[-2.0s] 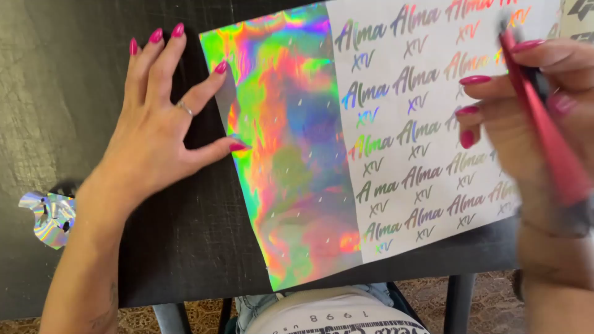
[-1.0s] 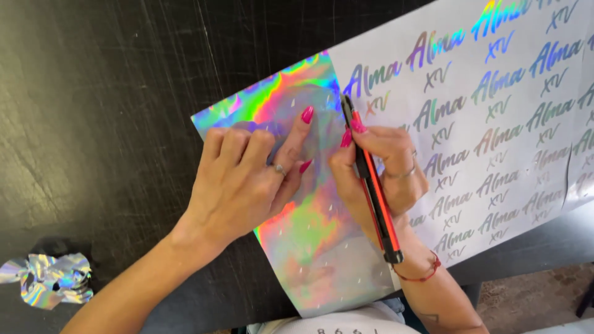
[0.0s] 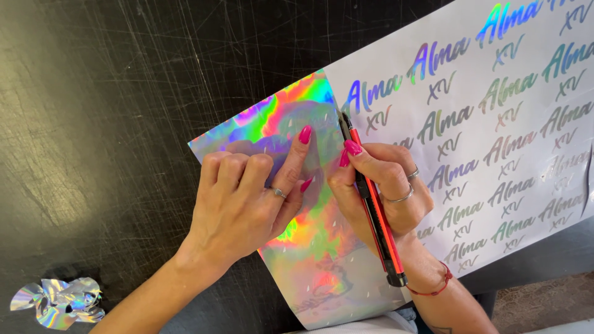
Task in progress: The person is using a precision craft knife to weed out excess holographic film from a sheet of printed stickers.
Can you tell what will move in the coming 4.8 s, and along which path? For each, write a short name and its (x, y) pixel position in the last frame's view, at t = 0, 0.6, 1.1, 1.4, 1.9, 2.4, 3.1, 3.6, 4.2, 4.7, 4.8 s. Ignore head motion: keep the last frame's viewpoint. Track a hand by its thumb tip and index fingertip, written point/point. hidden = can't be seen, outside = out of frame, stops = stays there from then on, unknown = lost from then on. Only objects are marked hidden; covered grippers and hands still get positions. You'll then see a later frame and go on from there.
red and black craft knife: (374, 201) (377, 205) (448, 141) (426, 108) (412, 110) (408, 114) (397, 111) (394, 101) (409, 91) (404, 163) (403, 162)
left hand: (299, 174)/(307, 136) (294, 180)/(302, 145) (284, 187)/(287, 161) (286, 180)/(293, 163) (292, 163)/(293, 157) (290, 163)/(290, 159) (289, 162)/(289, 159) (290, 160)/(283, 160) (288, 166)/(288, 161) (293, 164)/(262, 207) (293, 164)/(262, 203)
right hand: (366, 161)/(355, 162) (357, 169)/(368, 166) (387, 132)/(388, 103) (347, 135)/(367, 117) (347, 133)/(363, 114) (345, 132)/(358, 117) (336, 138)/(346, 124) (337, 133)/(345, 122) (363, 113)/(378, 88) (339, 154)/(356, 155) (341, 156)/(360, 152)

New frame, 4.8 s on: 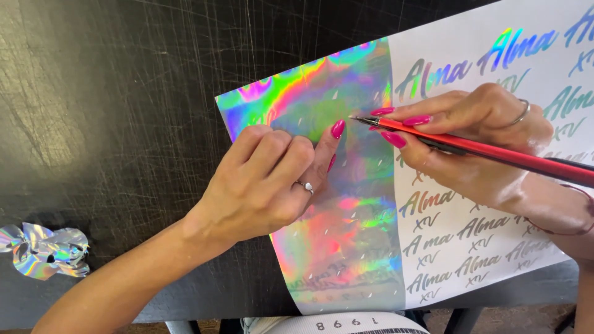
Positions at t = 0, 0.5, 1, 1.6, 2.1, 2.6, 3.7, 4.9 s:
red and black craft knife: (478, 149) (481, 149) (483, 150) (509, 140) (506, 156) (470, 186) (429, 226) (436, 237)
left hand: (340, 134)/(299, 172) (338, 132)/(323, 139) (337, 133)/(315, 148) (328, 172)/(304, 189) (339, 165)/(309, 187) (325, 168)/(316, 170) (328, 169)/(318, 169) (337, 185)/(322, 186)
right hand: (396, 134)/(426, 131) (400, 137)/(409, 135) (404, 132)/(426, 136) (436, 113)/(436, 122) (427, 134)/(438, 138) (392, 167)/(408, 156) (377, 175)/(389, 191) (385, 191)/(403, 204)

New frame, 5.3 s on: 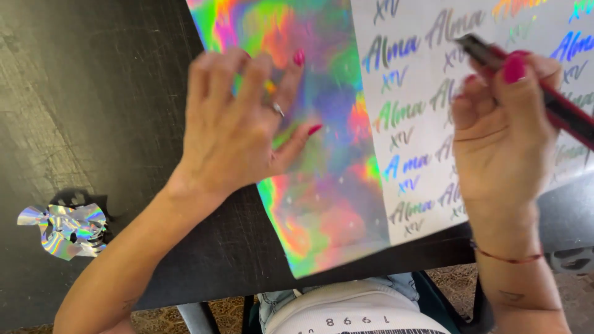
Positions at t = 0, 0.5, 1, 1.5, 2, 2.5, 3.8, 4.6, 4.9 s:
red and black craft knife: (534, 93) outside (489, 42) (376, 110) (376, 107) (372, 113) (436, 26) (424, 3) (416, 2)
holographic sticker sheet with lettering: (422, 97) (420, 81) (409, 79) stops
left hand: (321, 121)/(296, 53) (301, 90)/(276, 27) (295, 78)/(279, 10) (292, 71)/(274, 3) (296, 72)/(275, 2) (298, 72)/(276, 1) (297, 82)/(273, 18) (288, 91)/(269, 37) (289, 87)/(270, 35)
right hand: (506, 71)/(514, 74) outside (425, 7)/(427, 0) (362, 64)/(368, 72) (358, 59)/(363, 66) (365, 67)/(362, 76) (350, 39)/(350, 37) (354, 56)/(343, 37) (355, 51)/(348, 38)

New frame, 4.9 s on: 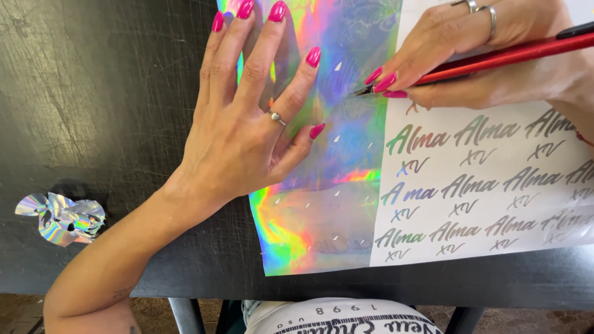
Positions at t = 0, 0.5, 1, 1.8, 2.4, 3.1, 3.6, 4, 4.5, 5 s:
red and black craft knife: (483, 61) (498, 72) (483, 127) (479, 130) (495, 122) (433, 162) (377, 165) (376, 165) (374, 170) (422, 91)
left hand: (321, 115)/(314, 63) (319, 115)/(315, 59) (322, 116)/(315, 59) (317, 116)/(316, 58) (321, 113)/(317, 56) (310, 129)/(315, 99) (302, 113)/(299, 89) (310, 115)/(308, 86) (310, 113)/(311, 88) (314, 107)/(309, 84)
right hand: (400, 94)/(398, 81) (400, 75)/(401, 66) (392, 98)/(396, 100) (390, 99)/(393, 104) (399, 100)/(405, 94) (377, 103)/(383, 100) (349, 105)/(358, 108) (351, 106)/(360, 109) (357, 109)/(361, 112) (380, 17)/(393, 22)

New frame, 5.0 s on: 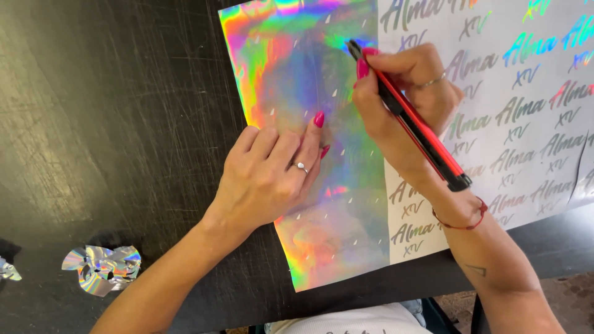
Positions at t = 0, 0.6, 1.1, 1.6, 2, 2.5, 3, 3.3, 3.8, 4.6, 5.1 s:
red and black craft knife: (407, 115) (387, 99) (381, 106) (569, 129) (407, 230) (385, 231) (386, 230) (386, 229) (379, 236) (506, 133) (480, 107)
holographic sticker sheet with lettering: (427, 125) (427, 125) (427, 125) (427, 125) (427, 125) (427, 125) (427, 125) (427, 125) (427, 125) (435, 101) (428, 101)
left hand: (323, 138)/(317, 122) (322, 141)/(317, 111) (319, 137)/(320, 111) (321, 150)/(319, 124) (317, 182)/(318, 170) (316, 173)/(308, 168) (319, 175)/(311, 169) (319, 177)/(314, 165) (320, 176)/(313, 170) (348, 168)/(321, 104) (356, 168)/(350, 136)
right hand: (364, 66)/(374, 68) (350, 52)/(357, 54) (352, 55)/(354, 62) (558, 130)/(532, 73) (373, 193)/(381, 189) (362, 190)/(366, 196) (362, 188)/(366, 196) (364, 187)/(366, 193) (362, 189)/(365, 199) (463, 107)/(462, 84) (390, 110)/(389, 106)

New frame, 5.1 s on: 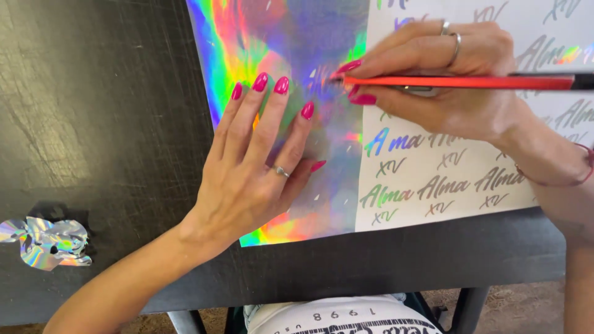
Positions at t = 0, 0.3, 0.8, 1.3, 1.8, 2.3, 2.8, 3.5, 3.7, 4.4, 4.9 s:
red and black craft knife: (469, 83) (451, 82) (444, 82) (447, 76) (442, 64) (447, 120) (444, 119) (443, 127) (476, 80) (421, 175) (387, 188)
left hand: (321, 152)/(310, 113) (317, 152)/(307, 112) (311, 150)/(304, 114) (315, 153)/(303, 114) (319, 158)/(303, 116) (314, 157)/(302, 113) (317, 157)/(302, 113) (317, 158)/(304, 114) (316, 155)/(306, 113) (307, 178)/(312, 127) (307, 172)/(311, 126)
right hand: (360, 83)/(358, 77) (358, 93)/(367, 85) (354, 93)/(364, 85) (357, 97)/(361, 86) (367, 105)/(363, 91) (357, 110)/(369, 98) (357, 106)/(373, 102) (357, 107)/(368, 106) (396, 71)/(405, 65) (396, 128)/(409, 117) (373, 131)/(381, 138)

